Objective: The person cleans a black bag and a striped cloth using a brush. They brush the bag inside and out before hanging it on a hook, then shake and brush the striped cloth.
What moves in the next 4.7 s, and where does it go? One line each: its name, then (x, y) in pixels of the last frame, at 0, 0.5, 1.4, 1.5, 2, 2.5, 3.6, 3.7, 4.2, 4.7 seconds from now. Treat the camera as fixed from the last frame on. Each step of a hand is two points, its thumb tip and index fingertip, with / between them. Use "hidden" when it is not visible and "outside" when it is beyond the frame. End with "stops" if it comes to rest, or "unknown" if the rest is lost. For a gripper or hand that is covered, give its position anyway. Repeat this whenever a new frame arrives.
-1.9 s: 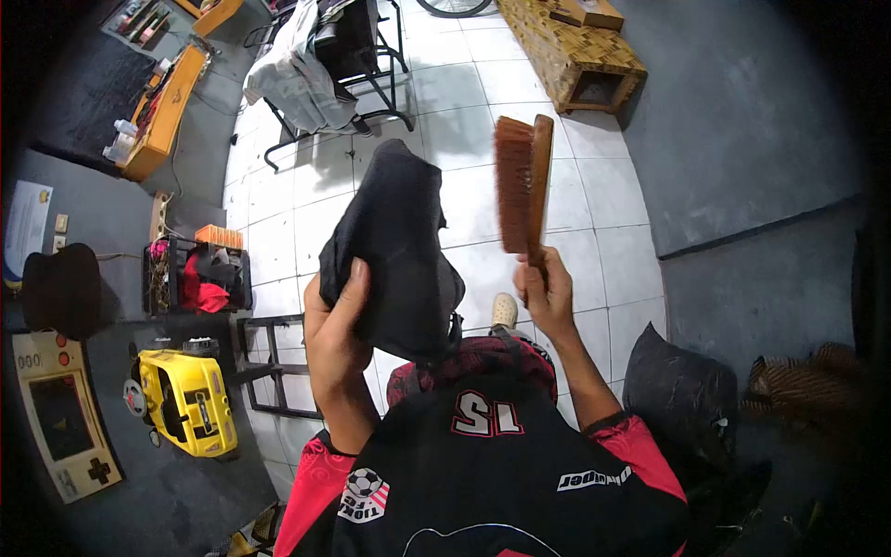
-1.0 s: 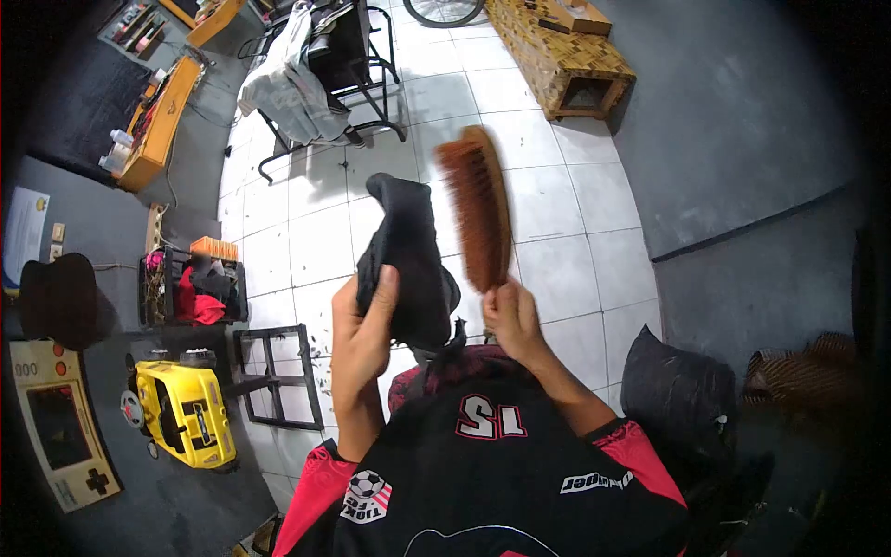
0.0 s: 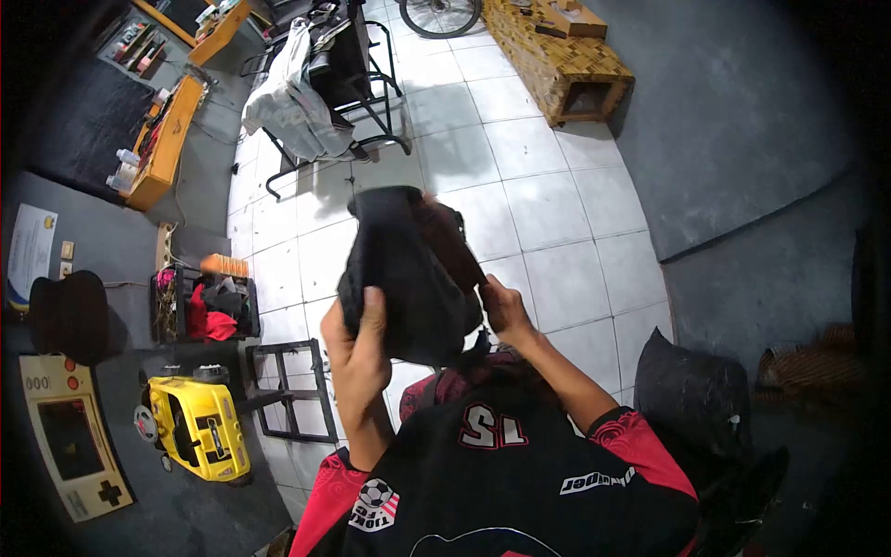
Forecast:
black fabric bag: (406, 278) (412, 279) (407, 271) (412, 269) (353, 274) (363, 284) (368, 280) (371, 282) (394, 261) (410, 264)
wooden hand brush: (454, 251) (516, 257) (536, 234) (504, 228) (507, 312) (436, 261) (503, 323) (494, 299) (453, 283) (471, 234)
left hand: (375, 288)/(391, 292) (381, 285)/(394, 278) (377, 269)/(397, 268) (387, 267)/(405, 265) (290, 290)/(296, 270) (310, 292)/(318, 270) (297, 296)/(305, 276) (306, 292)/(318, 279) (363, 276)/(380, 272) (379, 262)/(396, 279)
right hand: (479, 297)/(483, 295) (532, 293)/(523, 311) (533, 291)/(523, 304) (511, 285)/(502, 296) (520, 322)/(533, 329) (468, 292)/(475, 296) (514, 323)/(525, 330) (514, 314)/(520, 323) (471, 304)/(471, 306) (493, 287)/(483, 296)

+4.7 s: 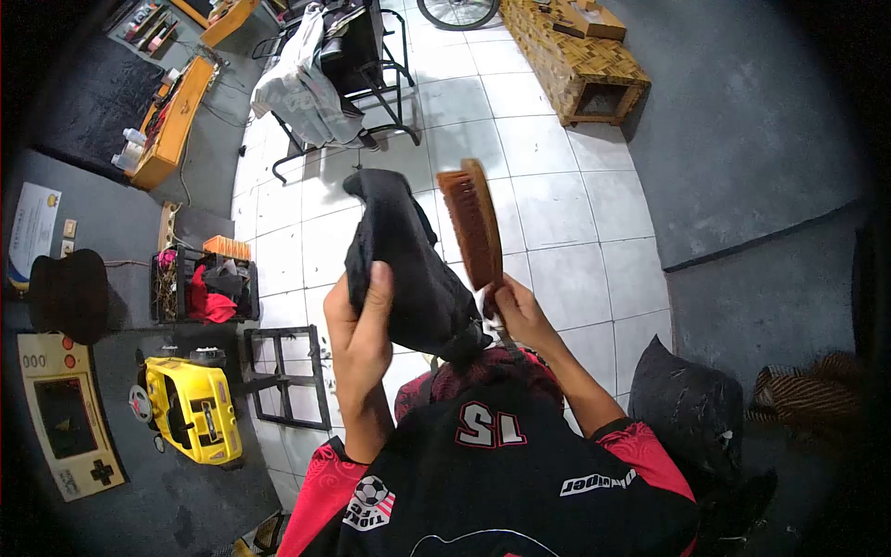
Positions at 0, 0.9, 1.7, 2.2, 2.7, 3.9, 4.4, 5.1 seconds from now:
black fabric bag: (409, 267) (412, 269) (373, 270) (327, 237) (313, 241) (284, 256) (284, 296) (292, 298)
wooden hand brush: (476, 234) (541, 194) (502, 170) (438, 317) (399, 307) (463, 256) hidden hidden
left hand: (377, 264)/(393, 282) (364, 275)/(375, 251) (322, 244)/(368, 238) (217, 207)/(269, 193) (203, 177)/(283, 149) (196, 216)/(271, 194) (181, 284)/(228, 209) (175, 268)/(239, 184)
right hand: (494, 289)/(484, 298) (485, 251)/(487, 237) (458, 260)/(459, 244) (482, 304)/(477, 299) (447, 297)/(440, 286) (477, 279)/(476, 271) (463, 313)/(457, 304) (450, 296)/(443, 281)

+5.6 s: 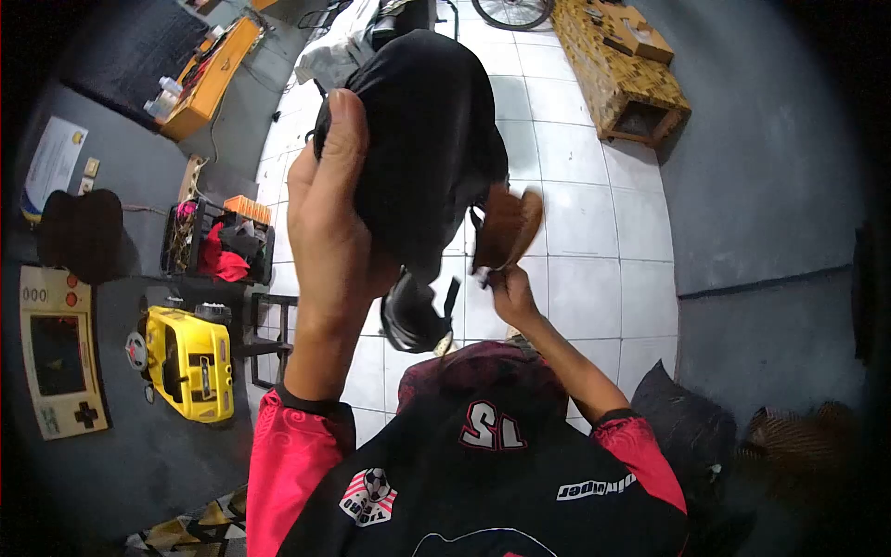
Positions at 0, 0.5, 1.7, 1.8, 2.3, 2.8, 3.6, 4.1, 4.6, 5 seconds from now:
black fabric bag: (418, 164) (400, 134) (432, 205) (441, 211) (452, 196) (508, 208) (481, 205) (430, 200) (481, 210) (421, 207)
wooden hand brush: (507, 234) (478, 289) (449, 242) (472, 214) (491, 286) (492, 209) (495, 221) (505, 286) (479, 204) (496, 291)
left hand: (327, 96)/(398, 91) (212, 154)/(319, 77) (315, 203)/(386, 151) (342, 216)/(409, 166) (326, 223)/(338, 140) (398, 201)/(483, 158) (372, 196)/(447, 156) (291, 250)/(324, 160) (370, 209)/(434, 157) (253, 235)/(319, 156)
right hand: (484, 274)/(483, 267) (495, 308)/(492, 305) (473, 290)/(471, 280) (460, 274)/(457, 255) (496, 307)/(498, 306) (461, 262)/(460, 240) (481, 262)/(491, 236) (510, 296)/(517, 304) (489, 254)/(490, 242) (507, 302)/(513, 312)

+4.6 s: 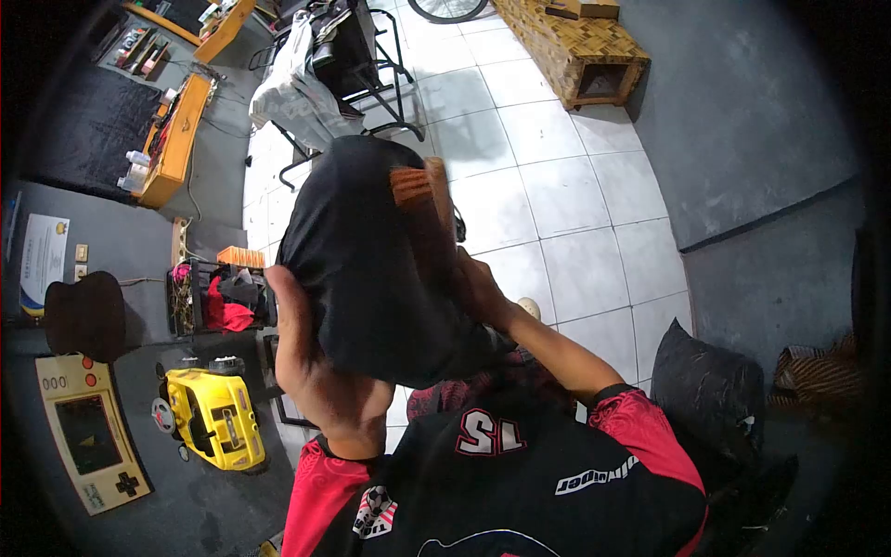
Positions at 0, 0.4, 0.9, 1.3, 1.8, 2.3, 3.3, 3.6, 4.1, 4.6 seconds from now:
black fabric bag: (373, 265) (322, 275) (344, 271) (306, 275) (319, 264) (300, 249) (334, 260) (342, 289) (358, 286) (320, 284)
wooden hand brush: (429, 223) (483, 294) (417, 238) (478, 283) (422, 260) (444, 243) (428, 228) (433, 244) (483, 225) (498, 303)
left hand: (271, 295)/(311, 230) (197, 335)/(218, 263) (246, 314)/(281, 252) (219, 319)/(250, 252) (215, 311)/(250, 243) (223, 280)/(266, 219) (259, 275)/(302, 227) (246, 312)/(290, 257) (254, 308)/(290, 251) (242, 350)/(232, 281)
right hand: (449, 269)/(448, 258) (496, 302)/(505, 311) (445, 283)/(438, 280) (499, 300)/(510, 312) (454, 286)/(447, 282) (480, 275)/(484, 283) (446, 276)/(432, 280) (457, 273)/(459, 269) (494, 268)/(495, 281) (502, 304)/(513, 309)

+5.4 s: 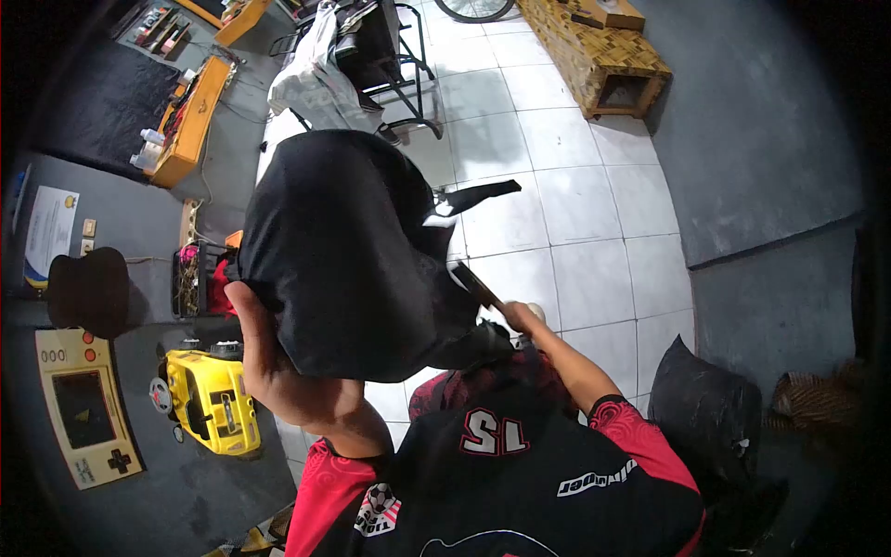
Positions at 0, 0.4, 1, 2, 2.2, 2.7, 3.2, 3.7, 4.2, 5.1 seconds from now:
black fabric bag: (351, 258) (369, 267) (351, 264) (379, 277) (342, 270) (339, 262) (391, 276) (441, 319) (455, 316) (421, 288)
wooden hand brush: (479, 290) (447, 252) (475, 291) (514, 206) (412, 320) (472, 292) (513, 274) (477, 281) (523, 280) (474, 180)
left hand: (228, 314)/(267, 240) (295, 285)/(313, 237) (253, 284)/(273, 231) (296, 257)/(365, 235) (228, 250)/(298, 214) (257, 236)/(291, 212) (381, 278)/(384, 258) (402, 329)/(404, 341) (430, 336)/(445, 332) (377, 277)/(374, 283)
right hand: (496, 311)/(493, 302) (483, 291)/(469, 297) (505, 313)/(509, 312) (443, 275)/(447, 256) (449, 306)/(440, 294) (502, 315)/(509, 311) (440, 300)/(431, 325) (453, 312)/(452, 319) (521, 296)/(520, 292) (467, 234)/(473, 225)

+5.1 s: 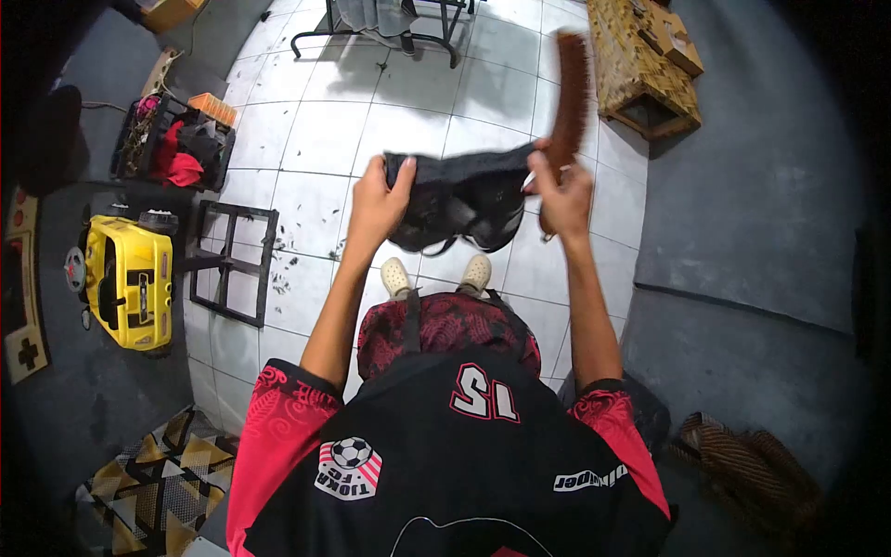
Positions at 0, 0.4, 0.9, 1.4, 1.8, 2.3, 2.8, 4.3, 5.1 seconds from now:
black fabric bag: (457, 198) (468, 209) (474, 220) (431, 240) (454, 208) (441, 255) (460, 200) (473, 245) (530, 151)
wooden hand brush: (567, 118) (502, 250) (655, 208) (484, 235) (682, 271) (482, 229) (532, 218) (521, 164) (539, 230)
left hand: (411, 167)/(395, 174) (434, 258)/(426, 244) (396, 201)/(398, 193) (406, 269)/(399, 272) (345, 195)/(337, 171) (397, 265)/(398, 263) (393, 248)/(389, 224) (454, 250)/(461, 237) (516, 147)/(530, 128)
right hand: (536, 164)/(539, 158) (514, 277)/(520, 271) (567, 219)/(569, 199) (502, 279)/(512, 282) (551, 215)/(559, 183) (502, 274)/(501, 270) (522, 262)/(524, 238) (506, 225)/(505, 212) (518, 233)/(513, 224)

